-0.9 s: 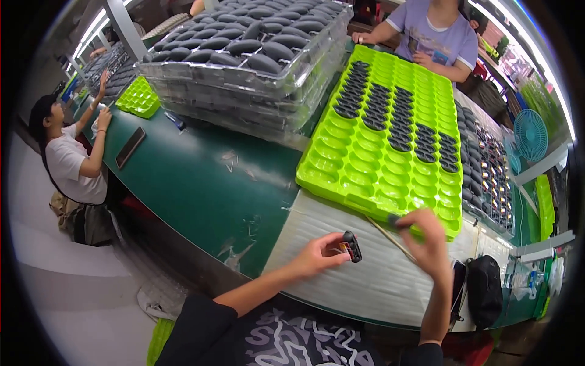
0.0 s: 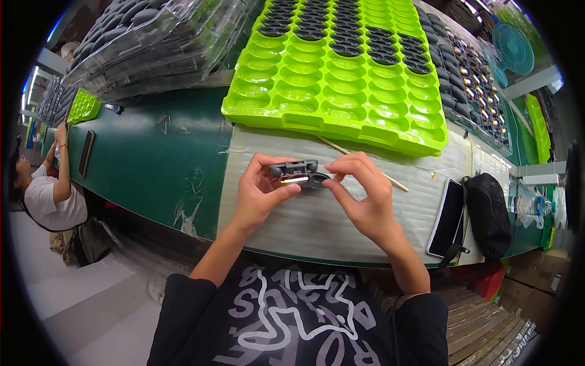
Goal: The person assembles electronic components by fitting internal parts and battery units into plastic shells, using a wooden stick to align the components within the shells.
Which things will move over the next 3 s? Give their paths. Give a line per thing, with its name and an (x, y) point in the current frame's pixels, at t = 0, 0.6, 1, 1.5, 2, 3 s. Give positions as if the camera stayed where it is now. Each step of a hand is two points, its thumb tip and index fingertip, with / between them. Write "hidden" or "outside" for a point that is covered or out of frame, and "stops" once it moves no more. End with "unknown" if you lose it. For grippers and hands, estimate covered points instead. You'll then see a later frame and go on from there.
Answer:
black earbud case insert with battery: (293, 170) (336, 160) (334, 162) (320, 164) (314, 167) (310, 170)
dark oval plastic case lid: (316, 181) (305, 178) (305, 181) (298, 170) stops
left hand: (299, 190)/(285, 163) (317, 200)/(296, 147) (311, 197)/(309, 168) (299, 183)/(298, 151) (301, 182)/(295, 157) (303, 181)/(296, 158)
right hand: (329, 185)/(333, 167) (348, 169)/(352, 152) (349, 159)/(334, 146) (324, 173)/(322, 147) (321, 184)/(318, 153) (318, 185)/(313, 154)

